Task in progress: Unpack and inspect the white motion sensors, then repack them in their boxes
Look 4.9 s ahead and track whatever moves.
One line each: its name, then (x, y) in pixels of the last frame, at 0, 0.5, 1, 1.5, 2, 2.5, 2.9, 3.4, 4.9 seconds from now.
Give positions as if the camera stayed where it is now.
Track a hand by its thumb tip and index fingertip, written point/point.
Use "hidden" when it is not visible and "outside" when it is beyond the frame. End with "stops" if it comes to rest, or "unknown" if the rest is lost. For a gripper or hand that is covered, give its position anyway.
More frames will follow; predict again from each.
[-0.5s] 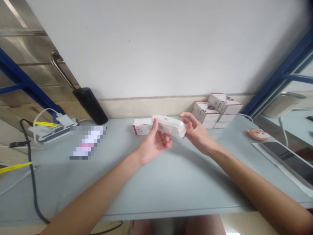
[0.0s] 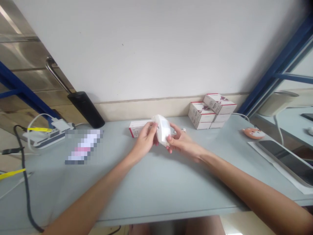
white motion sensor in plastic wrap: (162, 130) (173, 120) (175, 116) (165, 121) (161, 126) (160, 128) hidden hidden hidden
red and white sensor box: (140, 129) (147, 128) (163, 132) (163, 143) (162, 136) stops
small white accessory packet: (180, 133) (180, 133) (180, 133) (180, 133) (180, 133) (178, 119) (171, 123) (161, 128) hidden
small white mounting piece: hidden hidden hidden hidden hidden hidden hidden (182, 131) (164, 130)
left hand: (157, 123)/(159, 128) (153, 132)/(152, 121) (166, 139)/(161, 118) (163, 134)/(147, 114) (162, 138)/(149, 120) (161, 136)/(149, 128) (170, 145)/(162, 138) (164, 139)/(156, 127) (164, 140)/(151, 124)
right hand: (166, 138)/(164, 124) (170, 131)/(179, 114) (170, 131)/(183, 120) (174, 130)/(176, 129) (182, 123)/(177, 120) (181, 123)/(178, 121) (174, 134)/(167, 136) (189, 120)/(182, 115) (175, 127)/(173, 123)

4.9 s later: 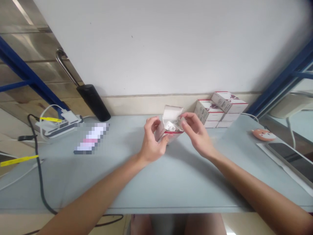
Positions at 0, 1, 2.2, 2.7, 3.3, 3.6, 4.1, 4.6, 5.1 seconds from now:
red and white sensor box: (171, 131) (173, 137) (159, 133) (150, 119) (149, 116) stops
red and white sensor box: (209, 110) (209, 110) (209, 110) (209, 110) (205, 108) (207, 108) (201, 109) (173, 124) (177, 136)
left hand: (171, 136)/(159, 119) (172, 136)/(168, 123) (153, 129)/(153, 123) (157, 125)/(157, 117) (149, 125)/(154, 116) (150, 125)/(155, 118) (169, 136)/(174, 131) (175, 135)/(165, 125) (181, 147)/(174, 121)
right hand: (183, 122)/(180, 119) (183, 126)/(180, 126) (166, 147)/(163, 131) (158, 134)/(152, 121) (205, 117)/(203, 106) (206, 117)/(200, 108) (203, 113)/(203, 108) (185, 133)/(184, 117) (178, 139)/(179, 124)

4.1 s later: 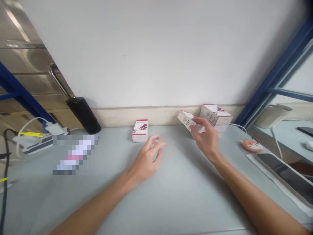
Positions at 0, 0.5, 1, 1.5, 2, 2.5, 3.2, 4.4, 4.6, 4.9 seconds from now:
red and white sensor box: (191, 122) (163, 138) (166, 152) (168, 149) (174, 159) (164, 152) (162, 147) (160, 144) (157, 144) (151, 144)
white motion sensor: hidden hidden hidden hidden hidden (164, 151) hidden (169, 142) (177, 136) (180, 139)
clear plastic bag: hidden hidden hidden hidden hidden hidden hidden (171, 141) (178, 135) (182, 137)
left hand: (160, 150)/(166, 145) (166, 149)/(156, 138) (172, 162)/(163, 136) (167, 156)/(168, 142) (164, 158)/(175, 163) (168, 157)/(163, 152) (162, 153)/(166, 151) (159, 150)/(167, 141) (156, 150)/(164, 137) (151, 142)/(151, 124)
right hand: (193, 125)/(193, 121) (176, 146)/(175, 130) (167, 154)/(169, 138) (170, 157)/(171, 145) (173, 140)/(169, 137) (173, 155)/(168, 153) (170, 144)/(169, 141) (179, 138)/(176, 138) (187, 129)/(187, 130) (190, 127)/(190, 128)

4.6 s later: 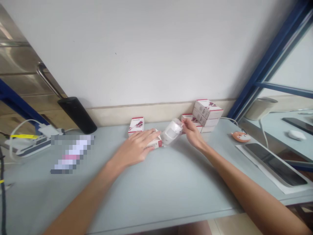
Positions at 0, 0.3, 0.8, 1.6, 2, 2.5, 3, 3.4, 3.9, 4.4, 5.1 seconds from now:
red and white sensor box: (152, 140) (146, 141) (147, 145) (139, 147) stops
white motion sensor: (172, 132) (175, 135) (180, 125) (169, 148) (162, 155) (162, 155) (163, 154) stops
clear plastic bag: (173, 131) (176, 133) (181, 124) (172, 137) (193, 116) (162, 127) stops
left hand: (151, 146)/(159, 133) (146, 138)/(146, 121) (146, 135)/(151, 131) (175, 158)/(174, 148) (174, 162)/(173, 157) (168, 153)/(169, 152) stops
right hand: (180, 124)/(181, 126) (184, 122)/(184, 124) (180, 121)/(188, 114) (174, 126)/(177, 119) (195, 116)/(203, 115) (188, 123)/(184, 121) (293, 180)/(293, 170) (283, 182)/(291, 168) (284, 181)/(292, 173) (262, 163)/(273, 148) (240, 154)/(243, 142)

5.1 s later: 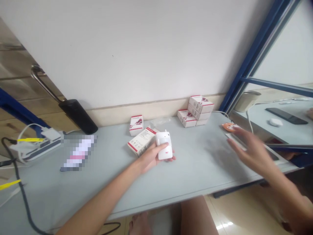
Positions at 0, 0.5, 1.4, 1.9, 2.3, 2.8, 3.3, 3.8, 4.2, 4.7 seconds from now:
white motion sensor: (164, 146) (161, 143) (162, 145) (164, 147) (163, 146) (163, 145) (161, 142) (161, 136) stops
clear plastic bag: (160, 123) (160, 123) (176, 113) (168, 117) (160, 120) (161, 119) (158, 121) (160, 126) (160, 128) (161, 132)
left hand: (169, 143)/(169, 143) (156, 140)/(166, 141) (157, 141)/(168, 145) (158, 142)/(170, 147) (157, 141)/(169, 141) (156, 138)/(157, 131) (154, 138)/(155, 136) (160, 139)/(159, 131) (161, 140)/(157, 132) (165, 144)/(160, 134)
right hand: (228, 140)/(231, 131) (168, 125)/(164, 119) (178, 113)/(176, 115) (173, 118)/(172, 120) (168, 122)/(163, 124) (167, 124)/(161, 124) (164, 133)/(159, 126) (165, 139)/(160, 128) (166, 142)/(159, 131) (166, 143)/(160, 137)

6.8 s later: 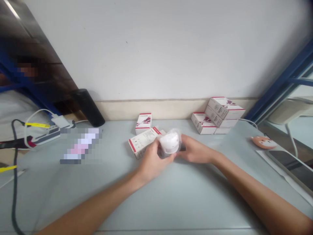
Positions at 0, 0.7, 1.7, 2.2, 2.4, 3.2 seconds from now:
white motion sensor: (170, 142) (156, 130) (168, 138) (168, 140) (170, 140) (167, 142)
clear plastic bag: (170, 141) (155, 129) (170, 137) (168, 140) (170, 140) (165, 143)
left hand: (175, 152)/(168, 138) (157, 131)/(156, 120) (165, 146)/(163, 134) (168, 140)/(167, 134) (164, 133)/(168, 133) (159, 134)/(169, 147)
right hand: (174, 155)/(166, 145) (171, 144)/(173, 121) (181, 129)/(186, 134) (181, 125)/(185, 134) (181, 125)/(185, 133) (181, 128)/(184, 135)

